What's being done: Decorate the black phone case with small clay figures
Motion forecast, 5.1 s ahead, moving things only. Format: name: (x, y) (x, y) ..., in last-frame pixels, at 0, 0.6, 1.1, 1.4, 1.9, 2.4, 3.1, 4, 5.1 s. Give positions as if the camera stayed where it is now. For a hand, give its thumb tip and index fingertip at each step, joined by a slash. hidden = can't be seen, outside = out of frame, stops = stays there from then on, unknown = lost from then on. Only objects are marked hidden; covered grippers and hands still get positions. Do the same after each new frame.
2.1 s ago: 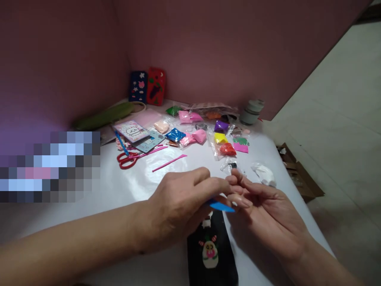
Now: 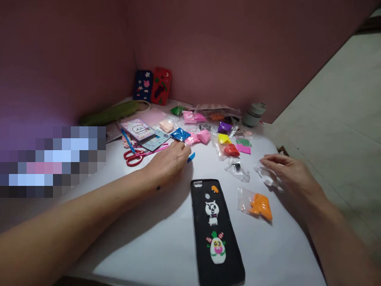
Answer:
bag of white clay: hidden (258, 177) (229, 179) (231, 175) (229, 171) (228, 174) (226, 167) (225, 167) (213, 186)
left hand: (184, 159)/(187, 160) (190, 160)/(195, 160) (239, 201)/(233, 179) (233, 189)/(232, 186) (229, 183)/(228, 183) (230, 186)/(229, 186) (229, 176)/(228, 184) (229, 182)/(220, 182) (215, 167)/(216, 175)

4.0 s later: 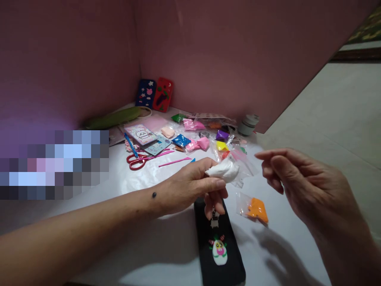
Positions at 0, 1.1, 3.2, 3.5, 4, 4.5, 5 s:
bag of white clay: (226, 170) (216, 187) (251, 167) (248, 163) (246, 163) (244, 164) hidden
left hand: (231, 182)/(223, 182) (218, 169)/(219, 176) (206, 165)/(204, 174) (194, 178)/(195, 178) (187, 180)/(192, 180) stops
right hand: (266, 163)/(255, 164) (232, 177)/(232, 187) (255, 160)/(252, 158) (256, 158)/(253, 159) unknown

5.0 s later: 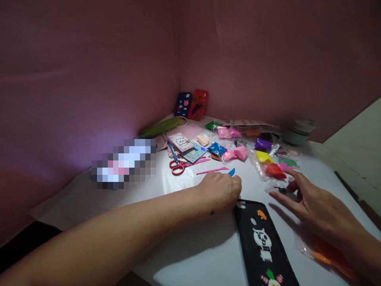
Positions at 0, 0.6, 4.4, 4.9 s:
clear bag of black clay: (281, 191) (301, 179) (299, 217) (303, 213)
left hand: (229, 193)/(232, 190) (267, 187)/(256, 179) (291, 210)/(288, 216) (291, 206)/(282, 209)
right hand: (270, 193)/(280, 177) (284, 186)/(282, 171) unknown

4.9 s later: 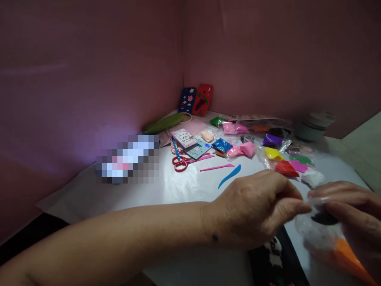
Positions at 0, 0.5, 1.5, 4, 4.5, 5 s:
bag of white clay: (313, 179) (326, 171) (358, 153) hidden hidden hidden
clear bag of black clay: (323, 216) (312, 206) (303, 197) stops
left hand: (308, 208)/(297, 211) (249, 166)/(250, 171) (257, 165)/(254, 166) unknown

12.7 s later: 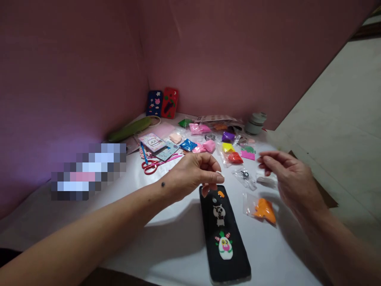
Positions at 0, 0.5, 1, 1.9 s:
small piece of white clay: (219, 174) (225, 173) (239, 173) (238, 176)
left hand: (227, 180)/(218, 175) (223, 183)/(222, 173) (213, 168)/(212, 171) (218, 187)/(218, 190)
right hand: (259, 156)/(256, 154) (227, 177)/(225, 176) (238, 173)/(236, 171) (235, 174)/(235, 176)

